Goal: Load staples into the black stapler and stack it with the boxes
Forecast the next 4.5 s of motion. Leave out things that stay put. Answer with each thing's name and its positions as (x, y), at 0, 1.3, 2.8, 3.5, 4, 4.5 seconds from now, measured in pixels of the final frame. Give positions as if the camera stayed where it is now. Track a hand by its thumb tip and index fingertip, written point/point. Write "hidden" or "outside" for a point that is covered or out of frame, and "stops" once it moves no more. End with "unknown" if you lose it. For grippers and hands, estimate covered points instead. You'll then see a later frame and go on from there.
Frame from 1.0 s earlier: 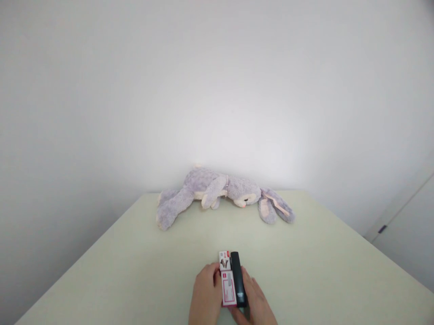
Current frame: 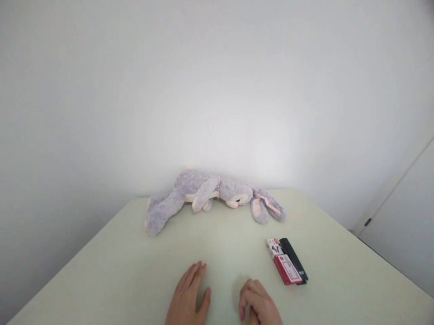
left hand: (206, 288)/(207, 266) (205, 296)/(203, 270) unknown
right hand: (256, 315)/(246, 321) (221, 292)/(216, 265) stops

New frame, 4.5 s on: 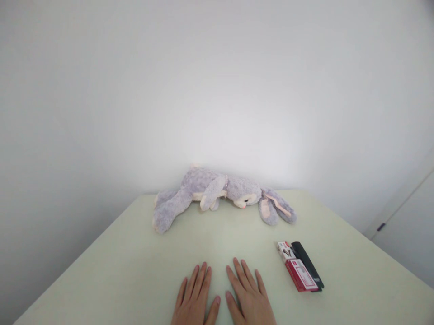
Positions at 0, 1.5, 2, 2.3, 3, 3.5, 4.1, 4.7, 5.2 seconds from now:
black stapler: (308, 265) (308, 265) (305, 266) (260, 278) (234, 289) (234, 291) (241, 284) (225, 287) (240, 286)
small white box with black picture: (285, 250) (285, 250) (285, 250) (245, 258) (213, 253) stops
long red-bordered staple box: (304, 274) (304, 274) (299, 273) (250, 286) (195, 299) (167, 302) (163, 300) stops
short red-bordered staple box: hidden hidden hidden hidden (203, 300) (186, 267) stops
red and grey sliding staple box: (296, 280) (296, 280) (291, 279) (270, 287) (206, 311) (206, 311) (205, 304) (229, 320) (229, 320)
left hand: (214, 298)/(212, 270) (237, 290)/(241, 280) (282, 252)/(287, 261) (238, 259)/(244, 271) (200, 299)/(194, 278) (176, 293)/(181, 285) (208, 301)/(204, 281) unknown
right hand: (229, 294)/(226, 267) (239, 283)/(232, 263) (311, 259)/(303, 264) (264, 273)/(257, 280) (231, 284)/(235, 284) (230, 282)/(234, 284) (245, 289)/(240, 279) (223, 275)/(228, 273) (259, 294)/(258, 310)

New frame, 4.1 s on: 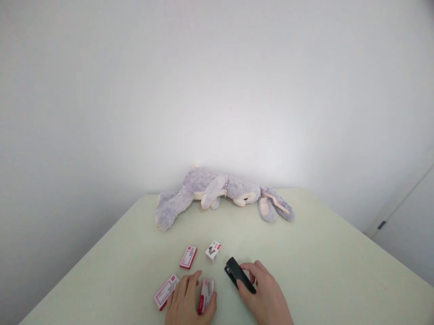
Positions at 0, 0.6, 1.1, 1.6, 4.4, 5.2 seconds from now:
black stapler: (240, 276) (225, 278) (240, 279) (240, 279) (228, 270) (232, 271)
red and grey sliding staple box: (207, 294) (229, 308) (229, 308) (239, 307) (226, 315) (189, 312)
right hand: (244, 281)/(240, 272) (223, 267)/(228, 267) (258, 286)/(257, 302) (249, 291)/(252, 296) (242, 262)/(240, 256) (238, 277)/(234, 270)

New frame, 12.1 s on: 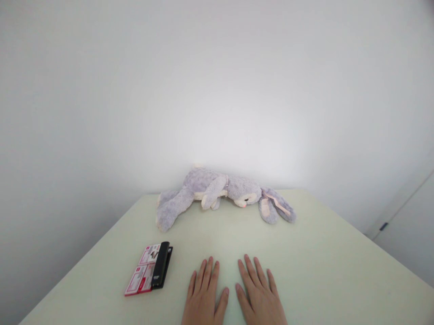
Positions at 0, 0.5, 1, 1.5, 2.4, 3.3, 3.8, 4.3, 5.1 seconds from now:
black stapler: (161, 265) (161, 265) (161, 265) (161, 265) (163, 262) (221, 257) (234, 258) stops
red and grey sliding staple box: (146, 278) (146, 278) (146, 278) (146, 278) (146, 278) (146, 278) (146, 278) (177, 284) (234, 296)

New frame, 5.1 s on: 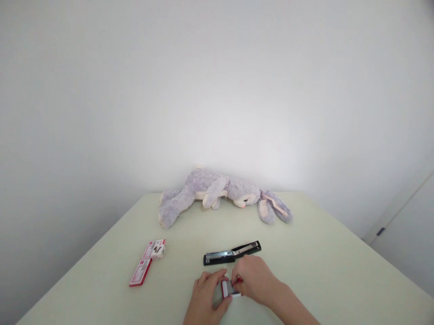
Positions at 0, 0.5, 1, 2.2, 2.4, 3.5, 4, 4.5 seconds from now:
black stapler: (232, 255) (232, 255) (232, 255) (239, 269) (240, 268) (229, 267) (254, 271) (233, 276)
red and grey sliding staple box: (231, 288) (243, 284) (241, 287) (235, 289) (235, 289) (235, 289) (209, 281) (222, 284)
left hand: (224, 299)/(228, 273) (225, 298)/(227, 274) (217, 273)/(218, 270) (221, 283)/(221, 271) (222, 282)/(222, 270) (215, 281)/(222, 272) (203, 299)/(217, 264) (192, 277)/(191, 258)
right hand: (241, 284)/(234, 288) (258, 281)/(252, 277) (248, 296)/(240, 283) (232, 275)/(230, 273) (234, 285)/(230, 280) (230, 272)/(229, 266) (248, 261)/(249, 261) (232, 268)/(231, 264)

